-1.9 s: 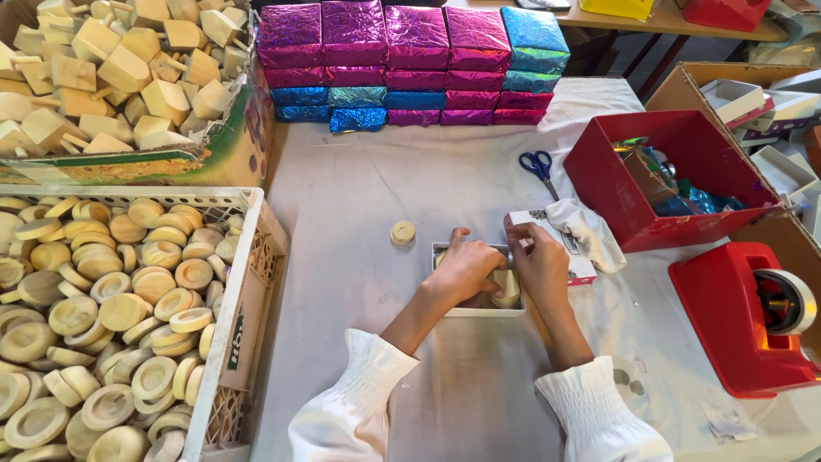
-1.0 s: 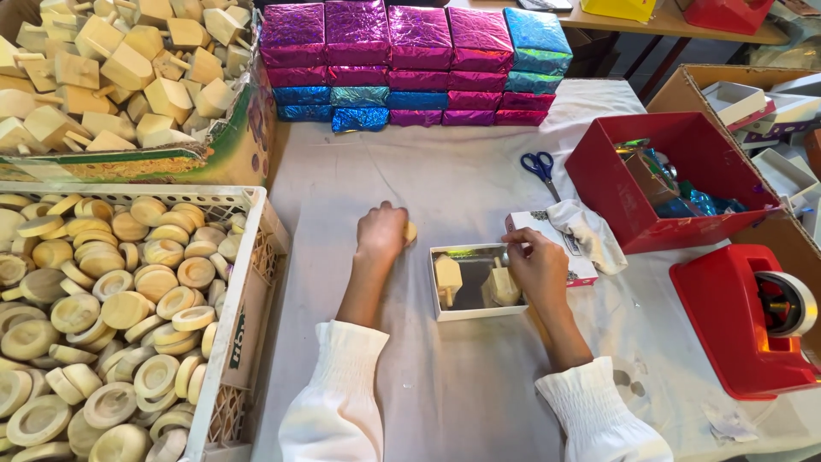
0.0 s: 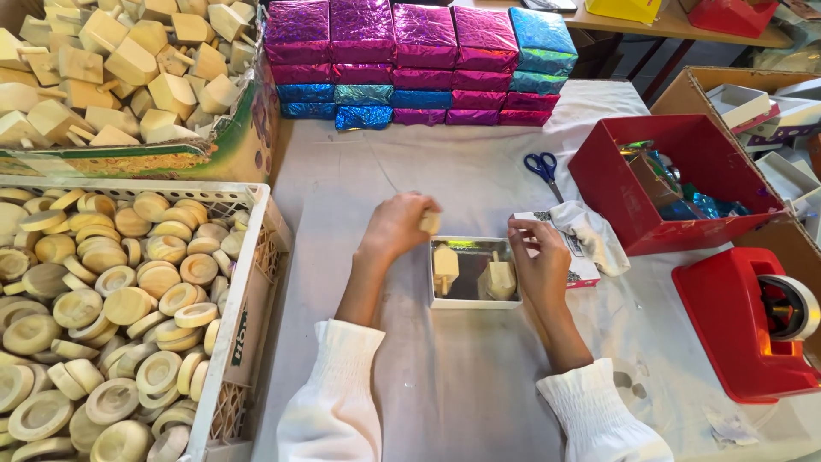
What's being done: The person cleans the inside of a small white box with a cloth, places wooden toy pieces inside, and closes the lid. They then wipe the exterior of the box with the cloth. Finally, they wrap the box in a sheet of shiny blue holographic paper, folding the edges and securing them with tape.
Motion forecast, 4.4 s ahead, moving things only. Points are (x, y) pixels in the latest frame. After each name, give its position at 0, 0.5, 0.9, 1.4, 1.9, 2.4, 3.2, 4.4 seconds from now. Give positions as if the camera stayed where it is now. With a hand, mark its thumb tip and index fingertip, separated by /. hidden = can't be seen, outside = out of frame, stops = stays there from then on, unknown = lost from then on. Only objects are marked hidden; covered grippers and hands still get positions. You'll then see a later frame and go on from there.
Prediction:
round wooden disc: (430, 219) (479, 234) (486, 228) (463, 242) (458, 236) (446, 221) (469, 245) (468, 261)
round wooden disc: (430, 226) (485, 238) (493, 231) (513, 240) (501, 241) (490, 260) (471, 290) (471, 290)
left hand: (428, 235)/(434, 212) (487, 250)/(491, 222) (494, 249)/(496, 218) (462, 261)/(465, 230) (458, 253)/(460, 223) (454, 236)/(448, 208) (467, 260)/(472, 235) (462, 239)/(462, 221)
right hand: (512, 228)/(512, 221) (500, 234)/(491, 224) (501, 237)/(494, 227) (499, 238)/(504, 226) (499, 241)/(494, 224) (464, 276)/(470, 265) (502, 246)/(488, 247) (514, 237)/(498, 232)

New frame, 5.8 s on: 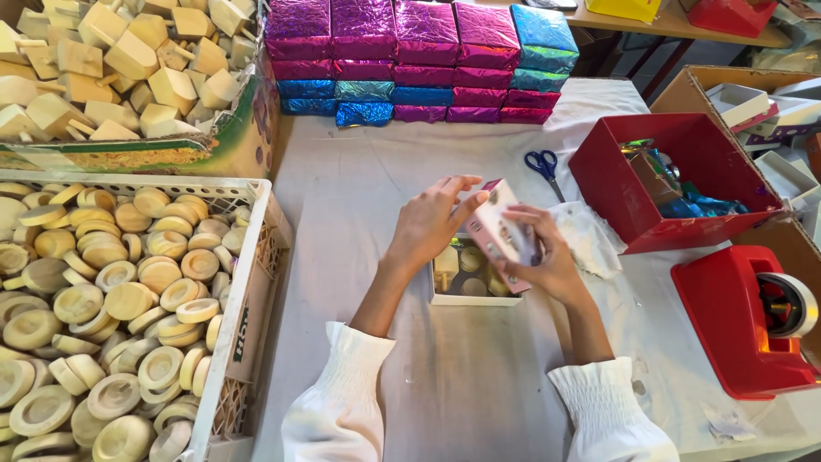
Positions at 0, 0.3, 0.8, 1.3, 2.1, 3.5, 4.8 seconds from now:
printed white and pink box lid: (503, 236) (491, 250) (490, 253) (483, 257) stops
left hand: (485, 200)/(476, 185) (478, 215)/(452, 179) (466, 233)/(441, 188) (457, 252)/(430, 210) (449, 265)/(424, 224) (450, 230)/(437, 208) (445, 230)/(441, 224)
right hand: (502, 263)/(509, 214) (488, 284)/(486, 231) (489, 267)/(490, 227) (527, 235)/(519, 225) (511, 241)/(508, 230) (512, 235)/(518, 222) (515, 231)/(513, 221)

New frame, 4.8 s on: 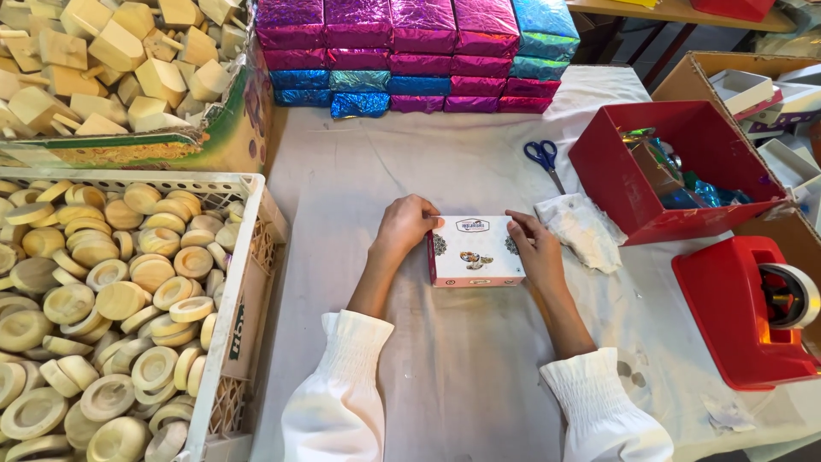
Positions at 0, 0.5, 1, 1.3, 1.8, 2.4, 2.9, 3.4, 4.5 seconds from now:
white cloth: (582, 230) (582, 230) (569, 221) (568, 219) (517, 222) (485, 228) (511, 231) (529, 221) (449, 236)
left hand: (440, 223)/(436, 217) (458, 240)/(450, 187) (457, 239)/(442, 193) (456, 238)/(442, 194) (506, 223)/(488, 173) (472, 189)/(458, 186) (514, 241)/(504, 211) (508, 256)/(509, 204) (459, 296)/(435, 214)
right hand: (511, 223)/(508, 213) (528, 215)/(532, 199) (561, 235)/(573, 230) (546, 238)/(565, 225) (550, 215)/(534, 212) (509, 231)/(499, 214) (536, 225)/(517, 217) (527, 219)/(526, 196) (440, 265)/(440, 238)

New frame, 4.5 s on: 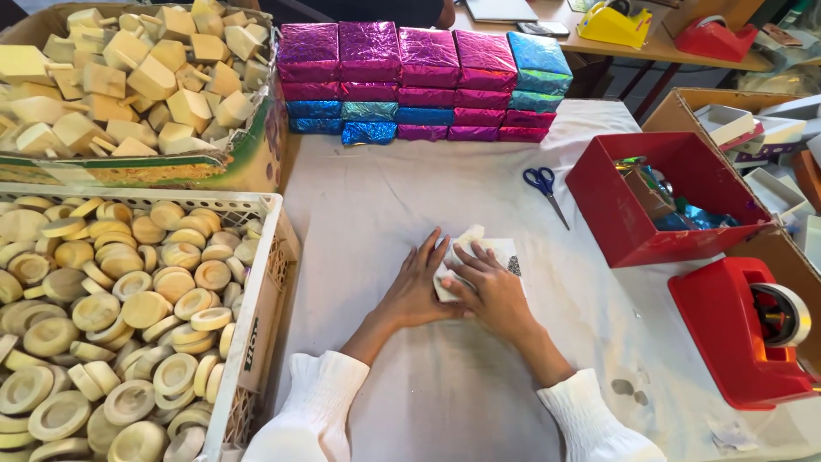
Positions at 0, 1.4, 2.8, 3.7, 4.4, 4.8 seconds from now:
white cloth: (460, 257) (489, 247) (445, 257) (475, 246) (451, 257) (493, 237)
right hand: (451, 285)/(450, 259) (491, 270)/(483, 254) (466, 280)/(452, 265) (491, 274)/(478, 263) (468, 282)/(449, 261) (493, 268)/(480, 248)

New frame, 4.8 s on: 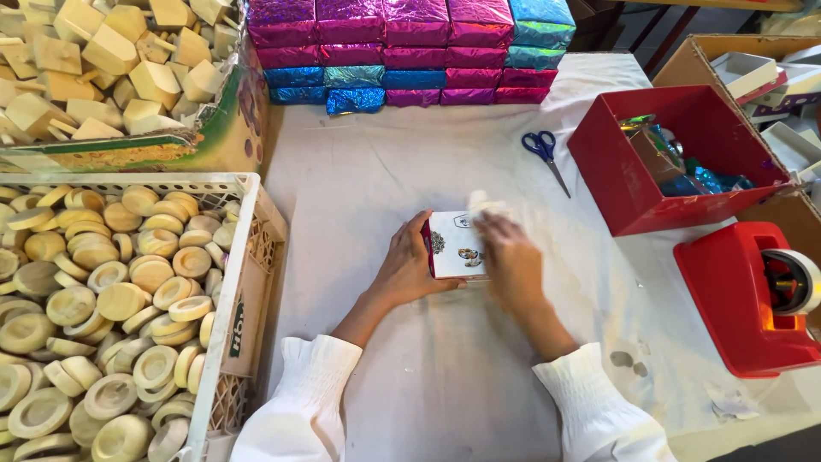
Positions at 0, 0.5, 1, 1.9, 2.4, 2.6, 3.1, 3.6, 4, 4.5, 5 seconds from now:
white cloth: (488, 210) (497, 210) (478, 214) (476, 220) (475, 207) (496, 211) (449, 250) (438, 236) (460, 266) (446, 232) (473, 214)
right hand: (489, 243)/(475, 222) (501, 236)/(488, 218) (489, 241)/(476, 228) (482, 247)/(475, 238) (490, 234)/(473, 219) (507, 234)/(492, 222) (472, 258)/(464, 253) (459, 257)/(439, 239) (487, 261)/(479, 271) (478, 256)/(452, 238) (484, 239)/(466, 221)

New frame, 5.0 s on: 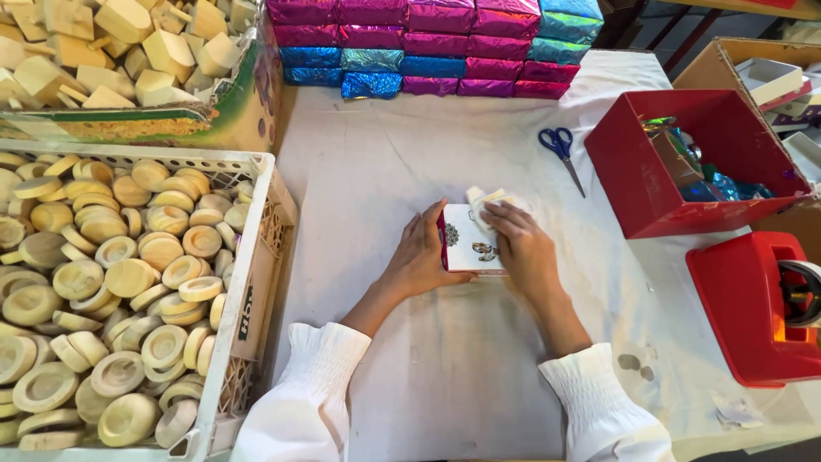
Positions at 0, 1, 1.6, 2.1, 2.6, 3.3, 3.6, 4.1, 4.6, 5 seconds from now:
white cloth: (490, 207) (493, 214) (459, 225) (477, 253) (469, 220) (512, 212) (492, 238) (539, 188) (604, 208) (604, 208)
right hand: (501, 233)/(483, 213) (516, 234)/(501, 218) (472, 256)/(449, 242) (504, 263)/(495, 267) (471, 254)/(449, 229) (520, 229)/(513, 218) (493, 248)/(494, 248) (546, 218)/(539, 195) (490, 230)/(512, 185) (478, 241)/(496, 199)

